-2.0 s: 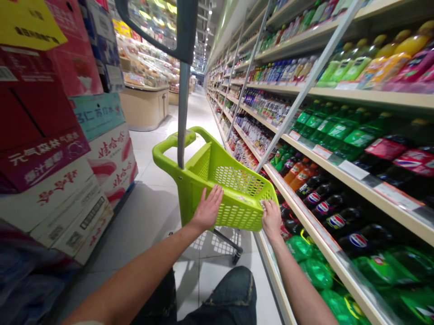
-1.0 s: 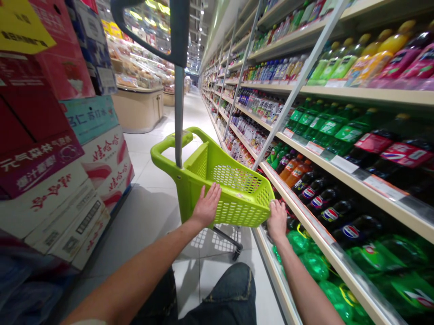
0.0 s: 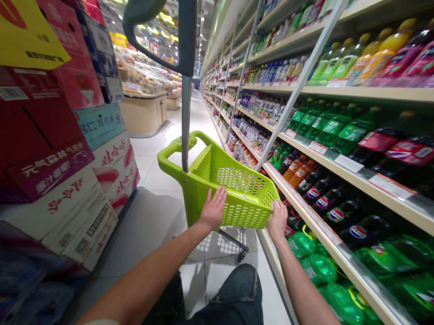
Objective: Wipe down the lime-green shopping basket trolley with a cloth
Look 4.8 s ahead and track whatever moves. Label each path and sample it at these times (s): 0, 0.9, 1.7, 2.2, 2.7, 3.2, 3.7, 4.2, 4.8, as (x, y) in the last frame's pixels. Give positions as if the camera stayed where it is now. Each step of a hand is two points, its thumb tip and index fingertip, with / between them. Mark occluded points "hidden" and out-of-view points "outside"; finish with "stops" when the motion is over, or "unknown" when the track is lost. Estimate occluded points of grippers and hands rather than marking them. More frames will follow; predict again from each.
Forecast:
small white cloth: (273, 207) (244, 194) (244, 193) (252, 194) (206, 175) (238, 187) (251, 192) (259, 196) (265, 198)
left hand: (221, 210)/(227, 192) (226, 212)/(232, 195) (215, 202)/(221, 187) (182, 186)/(183, 167) (187, 185)/(191, 168) (208, 196)/(212, 180) (219, 199)/(224, 185) (228, 205)/(233, 191) (228, 206)/(236, 192)
right hand: (271, 211)/(267, 198) (247, 204)/(242, 192) (248, 203)/(242, 189) (253, 202)/(247, 190) (211, 185)/(206, 172) (235, 194)/(229, 184) (252, 201)/(245, 190) (265, 207)/(258, 195) (272, 209)/(266, 197)

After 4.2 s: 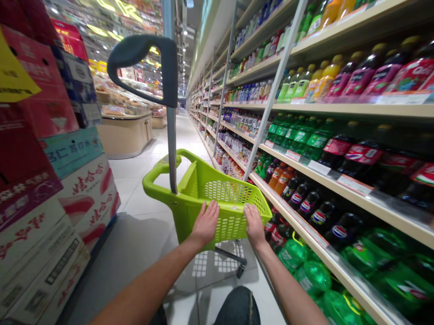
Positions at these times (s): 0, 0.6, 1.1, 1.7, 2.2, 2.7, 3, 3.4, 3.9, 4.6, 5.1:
small white cloth: (246, 209) (253, 210) (245, 207) (231, 208) (206, 201) (202, 200) (200, 198) (216, 203) (246, 207) hidden hidden
left hand: (214, 223)/(219, 207) (215, 224)/(222, 208) (215, 225)/(222, 208) (208, 224)/(213, 207) (194, 218)/(200, 202) (160, 199)/(164, 182) (159, 200)/(163, 181) (186, 214)/(192, 196) (207, 223)/(212, 205) (207, 228)/(212, 208) (206, 231)/(214, 209)
right hand: (253, 220)/(245, 208) (260, 221)/(253, 210) (252, 220)/(244, 207) (233, 214)/(230, 204) (212, 212)/(205, 201) (176, 198)/(171, 184) (205, 209)/(197, 194) (221, 214)/(212, 201) (248, 219)/(239, 207) (256, 248)/(247, 235) (245, 251)/(235, 238)

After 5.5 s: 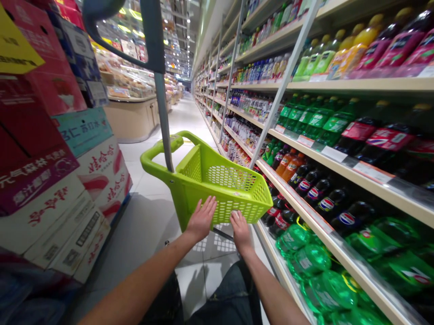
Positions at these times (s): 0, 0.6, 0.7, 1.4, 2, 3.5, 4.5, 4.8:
small white cloth: (235, 215) (221, 209) (221, 192) (202, 207) (171, 206) (233, 193) stops
left hand: (208, 219)/(216, 203) (196, 220)/(204, 204) (195, 219)/(202, 203) (176, 221)/(184, 202) (157, 218)/(161, 195) (213, 205)/(219, 191) (211, 205)/(216, 190) (185, 201)/(191, 184)
right hand: (238, 223)/(228, 214) (223, 219)/(214, 211) (222, 210)/(214, 201) (205, 214)/(195, 208) (175, 213)/(166, 208) (239, 203)/(232, 193) (237, 204)/(230, 192) (233, 201)/(226, 188)

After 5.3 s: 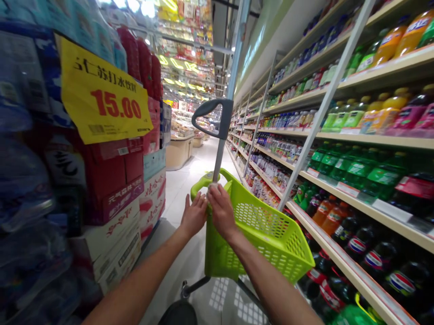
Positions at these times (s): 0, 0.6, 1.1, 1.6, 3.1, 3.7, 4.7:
lime-green shopping trolley: (244, 227) (243, 233) (241, 232) (244, 230) (229, 224) (231, 238) (238, 253)
small white cloth: (211, 189) (210, 169) (213, 173) (218, 214) (240, 225) (249, 227) (254, 237)
left hand: (206, 210)/(210, 198) (206, 214)/(210, 202) (204, 211)/(209, 200) (204, 209)/(205, 202) (226, 232)/(231, 211) (227, 236)/(234, 213) (244, 246)/(258, 219)
right hand: (212, 201)/(205, 191) (213, 184)/(204, 177) (218, 192)/(208, 185) (224, 223)/(217, 212) (249, 234)/(240, 222) (259, 237)/(250, 224) (256, 246)/(259, 213)

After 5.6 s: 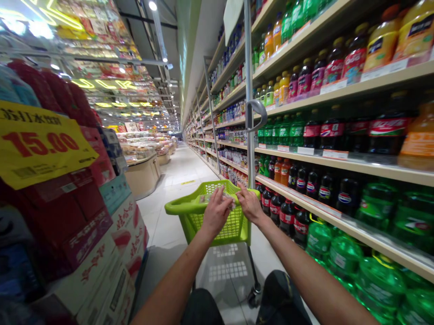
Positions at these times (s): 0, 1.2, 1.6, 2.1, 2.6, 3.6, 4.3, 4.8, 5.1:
small white cloth: (229, 200) (214, 196) (233, 197) (233, 197) (232, 198) (224, 197) (220, 197) (227, 197) (207, 197)
left hand: (227, 205)/(230, 199) (214, 200)/(216, 194) (229, 202)/(231, 197) (234, 198)/(231, 198) (227, 202)/(229, 199) (221, 199)/(223, 197) (217, 200)/(221, 198) (222, 199)/(225, 198) (210, 199)/(213, 197)
right hand: (238, 195)/(236, 183) (246, 197)/(241, 186) (244, 198)/(240, 186) (244, 199)/(240, 186) (247, 199)/(241, 187) (242, 197)/(237, 185) stops

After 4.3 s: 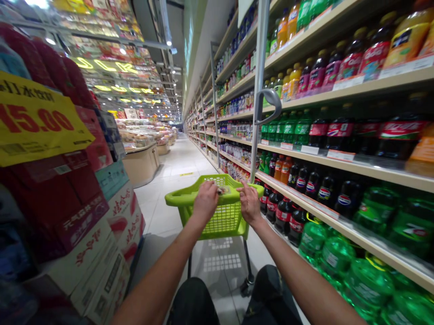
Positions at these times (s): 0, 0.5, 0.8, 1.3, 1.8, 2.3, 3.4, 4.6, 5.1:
small white cloth: (220, 190) (227, 190) (206, 189) (211, 190) (207, 189) (211, 191) (211, 191) (215, 195) (256, 203)
left hand: (216, 192)/(221, 191) (222, 192)/(225, 191) (209, 191)/(213, 190) (213, 191)/(217, 190) (208, 190)/(211, 189) (210, 193)/(214, 190) (209, 194)/(213, 191) (214, 199)/(220, 196) (250, 207)/(255, 203)
right hand: (242, 193)/(239, 180) (242, 193)/(239, 180) (242, 193)/(239, 181) (243, 193)/(240, 181) (244, 192)/(240, 180) (246, 191)/(242, 179) (246, 191)/(242, 181) (246, 193)/(239, 191) (269, 193)/(260, 198)

